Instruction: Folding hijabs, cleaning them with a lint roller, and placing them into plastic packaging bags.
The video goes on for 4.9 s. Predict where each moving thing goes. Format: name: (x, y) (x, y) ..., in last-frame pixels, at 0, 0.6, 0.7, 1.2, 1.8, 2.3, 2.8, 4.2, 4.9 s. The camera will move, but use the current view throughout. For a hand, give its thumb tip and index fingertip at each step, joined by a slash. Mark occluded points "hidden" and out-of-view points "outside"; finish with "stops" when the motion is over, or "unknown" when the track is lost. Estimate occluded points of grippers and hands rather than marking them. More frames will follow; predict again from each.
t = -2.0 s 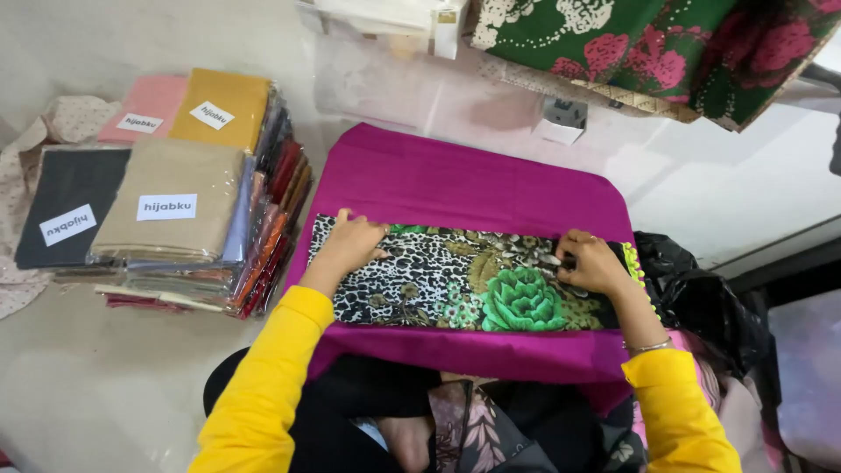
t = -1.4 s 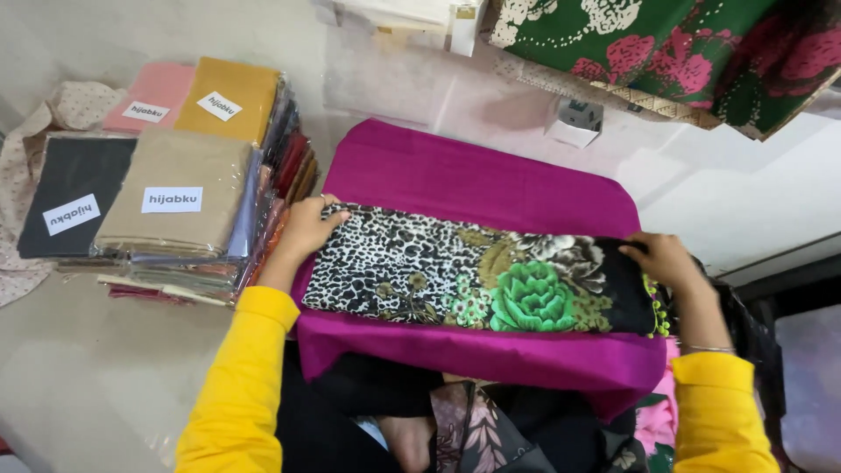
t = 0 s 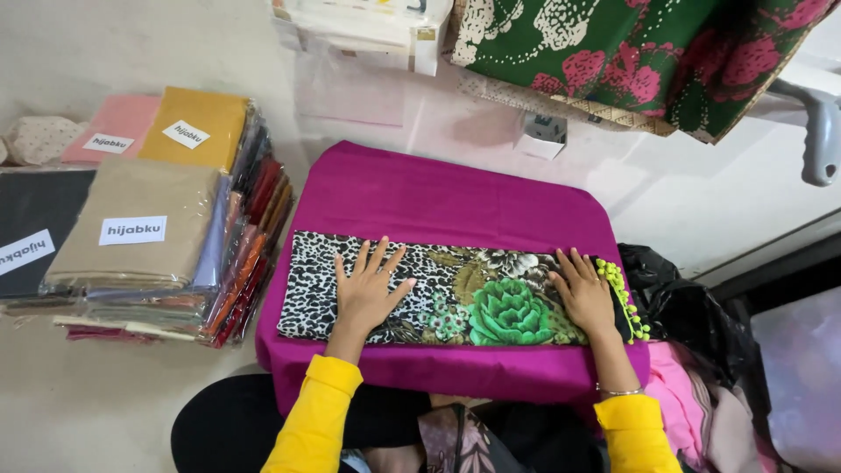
lint roller with gray handle: (815, 102) (815, 102) (815, 102) (815, 102) (559, 225) (393, 297) (463, 268) (434, 305) (469, 273)
left hand: (413, 278)/(403, 247) (395, 276)/(385, 245) (367, 273)/(355, 242) (355, 274)/(337, 241) (359, 269)/(340, 237) (357, 267)/(341, 236) (359, 267)/(343, 236) (357, 267)/(342, 235) (355, 262)/(345, 236)
right hand: (550, 275)/(557, 253) (494, 308)/(494, 275) (536, 292)/(548, 263) (801, 176)/(840, 178) (659, 286)/(649, 279) (464, 332)/(459, 292) (521, 304)/(529, 268) (523, 364)/(515, 320) (538, 347)/(536, 311)

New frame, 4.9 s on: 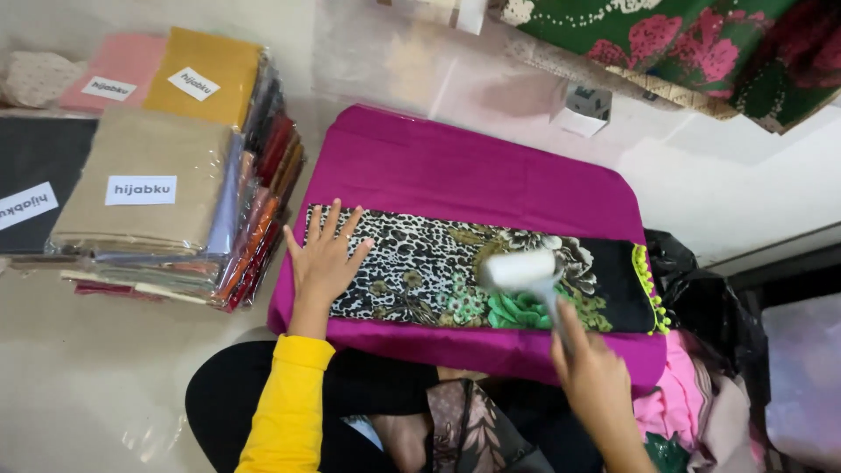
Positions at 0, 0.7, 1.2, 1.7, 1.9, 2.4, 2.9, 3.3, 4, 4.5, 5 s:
black floral and leopard-print hijab: (476, 272) (476, 272) (478, 279) (513, 211) (470, 272) (469, 276) (464, 268) (466, 275) (471, 270) stops
lint roller with gray handle: (531, 282) (575, 188) (589, 189) (589, 189) (589, 189) (574, 185) (532, 242) (477, 289) (422, 257) (471, 297) (583, 270)
left hand: (368, 239)/(359, 210) (344, 233)/(338, 210) (330, 240)/(326, 221) (260, 235)/(280, 216) (283, 301)/(296, 285) (344, 256)/(338, 224) (321, 224)/(309, 221) (322, 218)/(291, 193) (321, 213)/(316, 179) (389, 238)/(380, 207) (393, 246)/(381, 206)
right hand: (556, 339)/(557, 303) (577, 234)/(572, 213) (635, 271)/(631, 253) (748, 277)/(731, 254) (644, 330)/(628, 315) (592, 201)/(595, 182) (580, 251)/(572, 229) (520, 291)/(508, 269) (451, 268)/(441, 245) (490, 323)/(493, 290) (578, 301)/(595, 280)

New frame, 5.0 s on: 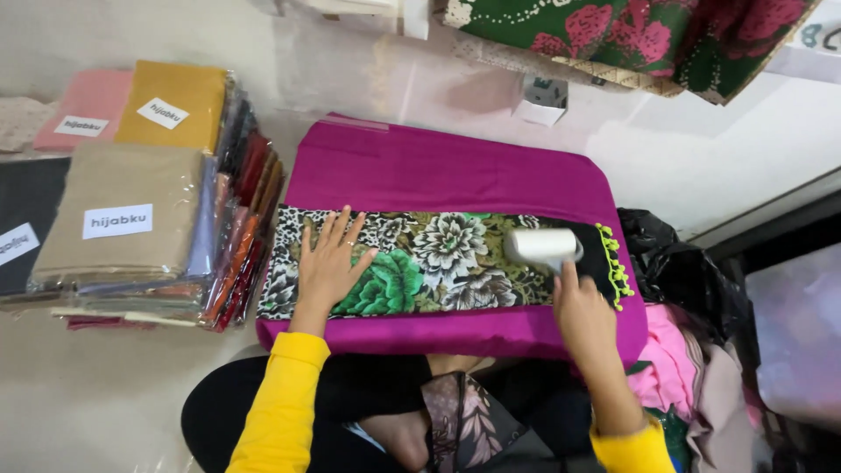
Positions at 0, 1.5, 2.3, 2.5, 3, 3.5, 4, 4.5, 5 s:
black floral and leopard-print hijab: (444, 263) (451, 263) (451, 263) (447, 263) (449, 262) (449, 264) (450, 266) (447, 265) (477, 228)
lint roller with gray handle: (553, 256) outside stops
left hand: (374, 253)/(359, 215) (501, 313)/(498, 295) (522, 292)/(514, 283) (531, 283)/(521, 277) (533, 289)/(528, 281) (555, 288)/(564, 266) (549, 308)/(555, 287) (439, 307)/(460, 288) (272, 238)/(284, 212)
right hand: (557, 288)/(572, 266) (573, 299)/(568, 296) (539, 309)/(542, 300) (533, 305)/(530, 291) (552, 288)/(564, 299) (555, 294)/(558, 289) (601, 293)/(599, 270) (587, 323)/(584, 292) (680, 248)/(672, 221)

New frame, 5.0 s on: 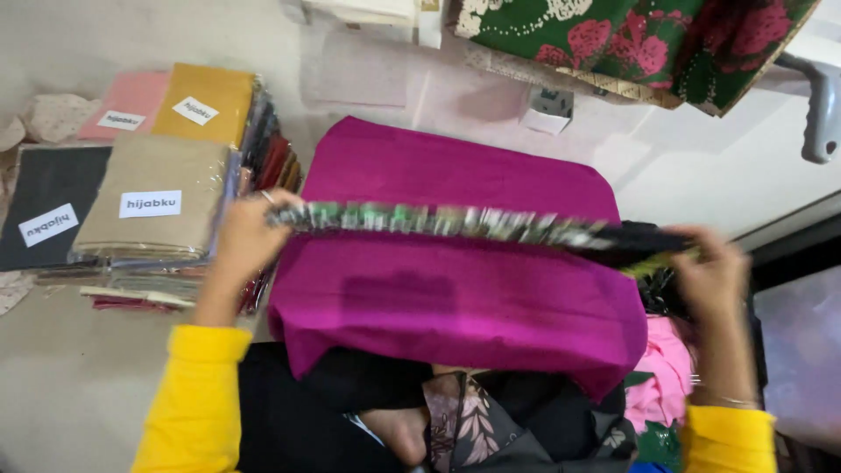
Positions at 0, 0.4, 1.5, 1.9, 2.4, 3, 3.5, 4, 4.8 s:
black floral and leopard-print hijab: (480, 226) (487, 266) (418, 266) (415, 267) (418, 271) (413, 264) (360, 254) (372, 256) (488, 305)
left hand: (290, 228)/(302, 204) (324, 186)/(313, 165) (365, 212)/(385, 212) (362, 227)/(362, 229) (362, 225)/(349, 187) (437, 279)/(432, 253) (357, 244)/(356, 228) (361, 265)/(332, 259) (466, 305)/(465, 263)
right hand: (684, 259)/(677, 231) (667, 255)/(675, 234) (519, 269)/(507, 215) (490, 306)/(499, 264) (503, 302)/(513, 266) (484, 291)/(487, 259) (361, 277)/(353, 242) (361, 269)/(357, 236) (502, 304)/(496, 272)

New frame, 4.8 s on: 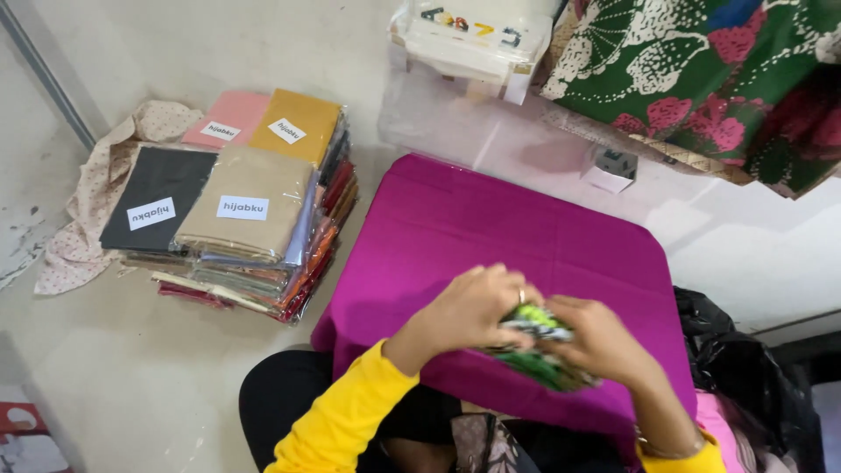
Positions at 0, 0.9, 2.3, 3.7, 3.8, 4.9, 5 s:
black floral and leopard-print hijab: (536, 344) (615, 345) stops
clear plastic packaging bag: (434, 118) (461, 149) (501, 277) (464, 275) stops
left hand: (521, 340)/(523, 300) (433, 189)/(431, 185) (552, 284)/(533, 282) (557, 328)/(567, 300) (557, 337)/(582, 299) (482, 341)/(476, 325) (477, 336)/(472, 327)
right hand: (546, 347)/(543, 315) (592, 376)/(608, 339) (589, 378)/(608, 340) (570, 349)/(594, 315) (572, 351)/(593, 314) (592, 346)/(607, 318) (595, 343)/(609, 317)

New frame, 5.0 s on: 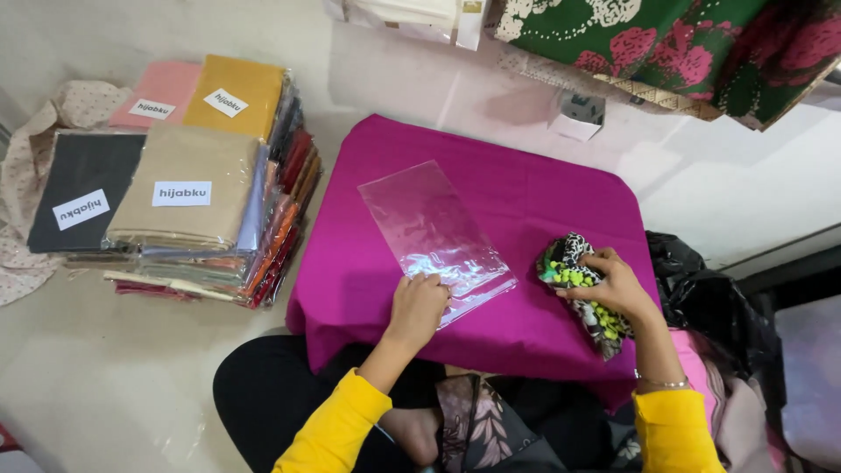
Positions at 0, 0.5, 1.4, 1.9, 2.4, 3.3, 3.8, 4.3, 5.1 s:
black floral and leopard-print hijab: (586, 292) (556, 315) (517, 352) (517, 328) (512, 328) (492, 311) stops
clear plastic packaging bag: (436, 243) (433, 244) (445, 246) (433, 246) (426, 243) (433, 227) (440, 218) stops
left hand: (449, 304)/(444, 296) (455, 300)/(448, 295) (471, 293)/(464, 294) (480, 298)/(474, 297) (483, 298)/(481, 292) (485, 281)/(463, 265) (479, 279)/(450, 257) (458, 272)/(446, 254) (484, 277)/(456, 251)
right hand: (566, 298)/(579, 271) (539, 327)/(556, 299) (510, 356)/(501, 324) (504, 327)/(506, 298) (488, 318)/(484, 285) (476, 302)/(483, 259) (508, 313)/(509, 279) (465, 326)/(472, 272) (511, 311)/(514, 279)

